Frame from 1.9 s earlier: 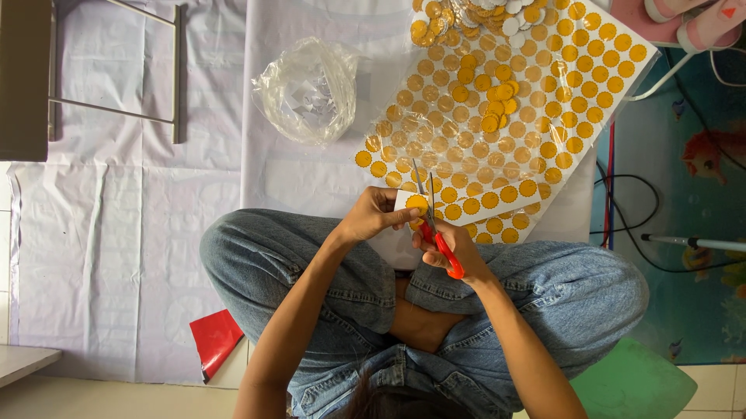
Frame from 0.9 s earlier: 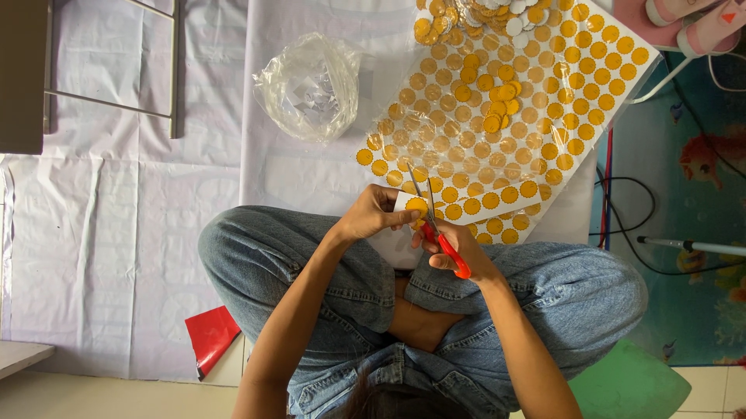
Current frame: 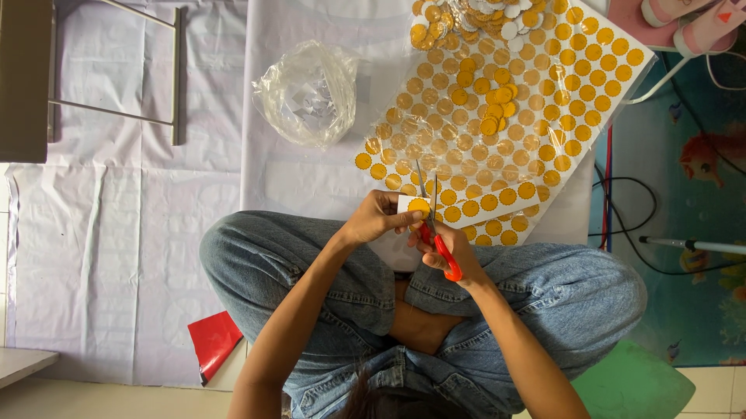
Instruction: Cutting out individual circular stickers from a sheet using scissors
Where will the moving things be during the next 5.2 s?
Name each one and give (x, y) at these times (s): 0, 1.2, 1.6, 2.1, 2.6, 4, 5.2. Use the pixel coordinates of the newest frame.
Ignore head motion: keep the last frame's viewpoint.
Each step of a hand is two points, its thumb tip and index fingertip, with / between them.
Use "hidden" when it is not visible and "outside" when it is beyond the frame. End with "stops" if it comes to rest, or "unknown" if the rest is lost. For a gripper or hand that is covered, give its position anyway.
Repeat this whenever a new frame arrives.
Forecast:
left hand: (422, 219)/(415, 221) (426, 217)/(419, 219) (421, 213)/(416, 215) (414, 205)/(412, 210) (420, 209)/(415, 219) (420, 212)/(412, 222) (416, 220)/(409, 225)

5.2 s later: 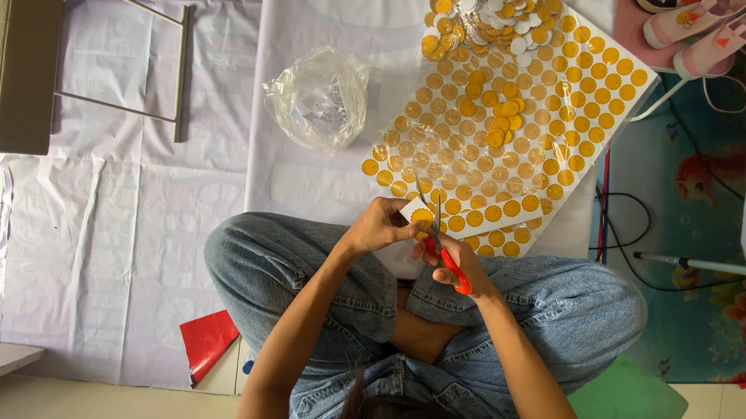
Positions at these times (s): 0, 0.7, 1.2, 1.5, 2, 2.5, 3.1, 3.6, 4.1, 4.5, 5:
red-handled scissors: (437, 241) (437, 240) (437, 240) (437, 240) (437, 241) (437, 241) (436, 241) (435, 240) (439, 236) (454, 227) (462, 231)
yellow sticker on small white paper square: (420, 214) (419, 216) (420, 217) (419, 218) (419, 217) (422, 217) (421, 216) (422, 217) (426, 210) (445, 197) (455, 198)
clear plastic bag of paper scraps: (318, 99) (318, 99) (318, 99) (318, 99) (318, 99) (318, 99) (318, 99) (318, 99) (318, 99) (318, 99) (330, 110)
left hand: (425, 228)/(417, 232) (428, 228)/(422, 233) (424, 232)/(417, 237) (423, 231)/(418, 235) (427, 230)/(424, 233) (431, 229)/(426, 234) (430, 227)/(424, 234) (431, 228)/(424, 235) (430, 219)/(427, 227) (368, 168)/(368, 153) (360, 174)/(358, 148)
right hand: (434, 279)/(416, 235) (429, 281)/(417, 249) (428, 280)/(418, 248) (427, 281)/(418, 250) (425, 277)/(417, 251) (424, 276)/(414, 250) (418, 274)/(414, 246) (412, 273)/(414, 241) (420, 263)/(418, 235) (439, 245)/(432, 220) (446, 249)/(442, 210)

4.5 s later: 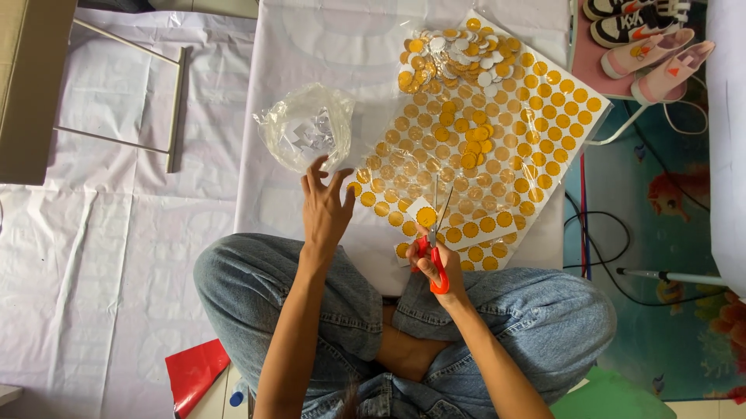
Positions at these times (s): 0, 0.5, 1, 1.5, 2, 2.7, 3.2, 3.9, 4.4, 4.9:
red-handled scissors: (432, 242) (440, 245) (442, 251) (460, 294) (463, 301) (479, 349) (476, 353) (474, 352) (472, 354) (470, 357)
yellow sticker on small white paper square: (423, 214) (432, 215) (429, 223) (451, 264) (452, 271) (462, 316) (456, 325) (454, 328) stops
clear plastic bag of paper scraps: (307, 128) (315, 138) (338, 193) stops
left hand: (351, 189)/(351, 176) (345, 195)/(342, 171) (407, 237)/(407, 221) (416, 261)/(417, 254) (415, 264)/(410, 284) (471, 322)/(448, 343) (468, 331)/(456, 344) (465, 332)/(451, 350) (466, 335)/(453, 353) (465, 335)/(457, 358)
right hand: (419, 259)/(413, 237) (425, 262)/(421, 227) (426, 276)/(420, 245) (455, 317)/(439, 271) (457, 336)/(435, 286) outside/(455, 356) outside/(449, 350) outside/(456, 360) (456, 417)/(461, 366) (455, 415)/(450, 361)

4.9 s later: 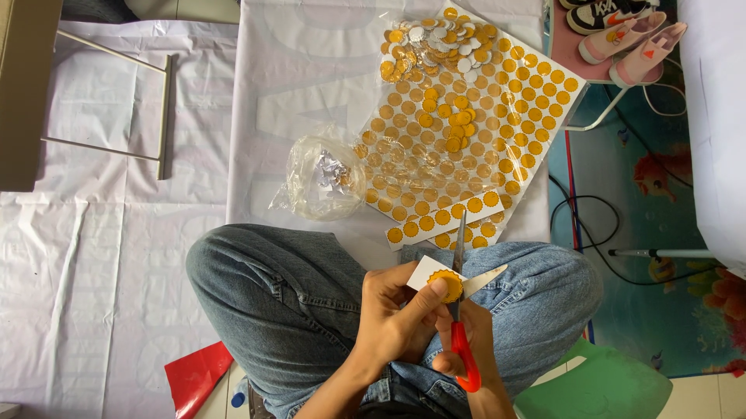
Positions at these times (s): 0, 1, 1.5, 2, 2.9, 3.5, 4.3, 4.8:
red-handled scissors: (456, 311) (452, 311) (443, 311) (443, 311) (445, 313) (445, 311) (444, 309) (438, 310)
yellow sticker on small white paper square: (439, 280) (433, 281) (425, 272) (424, 272) (426, 273) (424, 272) stops
left hand: (446, 282)/(440, 306) (440, 284)/(435, 301) (427, 273)/(423, 290) (433, 287)/(428, 293) (440, 287)/(433, 297) (435, 285)/(417, 301) (432, 284)/(417, 300) (418, 277)/(407, 281)
right hand: (442, 362)/(438, 319) (437, 359)/(433, 321) (426, 358)/(421, 319) (431, 363)/(412, 306) (433, 361)/(417, 302) (430, 359)/(420, 314) (426, 355)/(423, 322) (427, 356)/(418, 327)

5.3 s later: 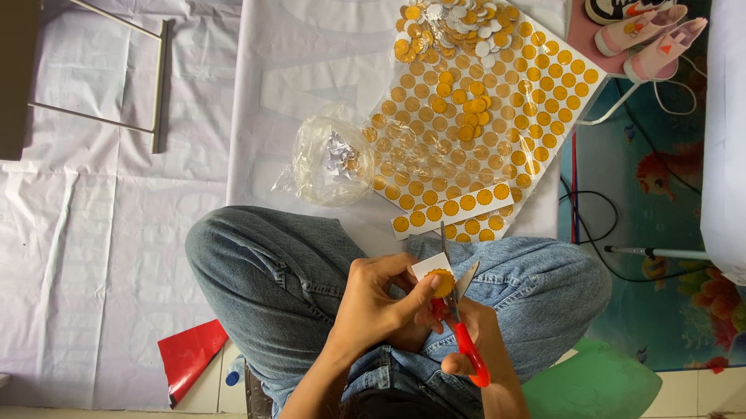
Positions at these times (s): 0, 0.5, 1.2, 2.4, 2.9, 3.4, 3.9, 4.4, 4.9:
left hand: (438, 276)/(417, 300) (437, 276)/(421, 302) (436, 276)/(421, 302) (437, 277)/(419, 298) (445, 277)/(435, 295) (447, 278)/(434, 295) (439, 276)/(421, 298) stops
right hand: (450, 367)/(426, 322) (444, 361)/(429, 326) (442, 360)/(432, 327) (438, 357)/(431, 321) (438, 350)/(435, 316) (435, 348)/(439, 321) (450, 358)/(431, 321) (452, 362)/(427, 320) (455, 370)/(428, 317)

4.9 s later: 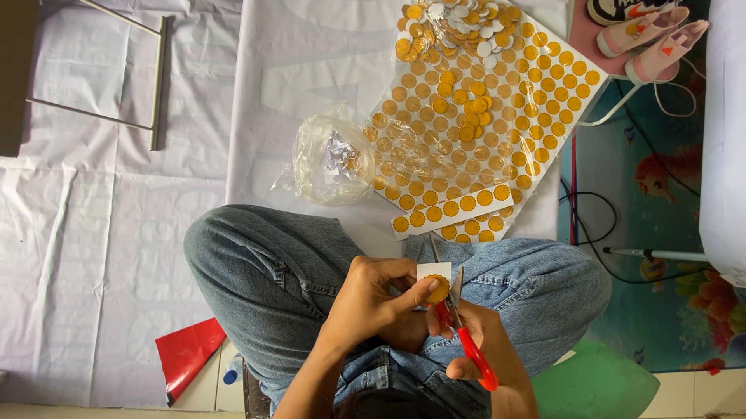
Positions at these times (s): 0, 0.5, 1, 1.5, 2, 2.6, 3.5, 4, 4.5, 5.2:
yellow sticker on small white paper square: (434, 284) (436, 284) (435, 286) (434, 284) (437, 287) (442, 287) (450, 288) (448, 287) (441, 284) (439, 285)
left hand: (436, 282)/(417, 302) (437, 282)/(424, 298) (435, 283)/(421, 297) (435, 282)/(417, 299) (439, 285)/(420, 305) (443, 285)/(425, 305) (450, 289)/(438, 307) (449, 287)/(437, 307) (440, 279)/(431, 298) (439, 283)/(428, 295)
right hand: (456, 372)/(428, 319) (455, 370)/(432, 326) (456, 374)/(436, 333) (452, 372)/(433, 330) (459, 376)/(430, 321) (459, 376)/(432, 314) (458, 369)/(443, 319) (454, 363)/(441, 322) (449, 365)/(435, 328) (458, 373)/(432, 325)

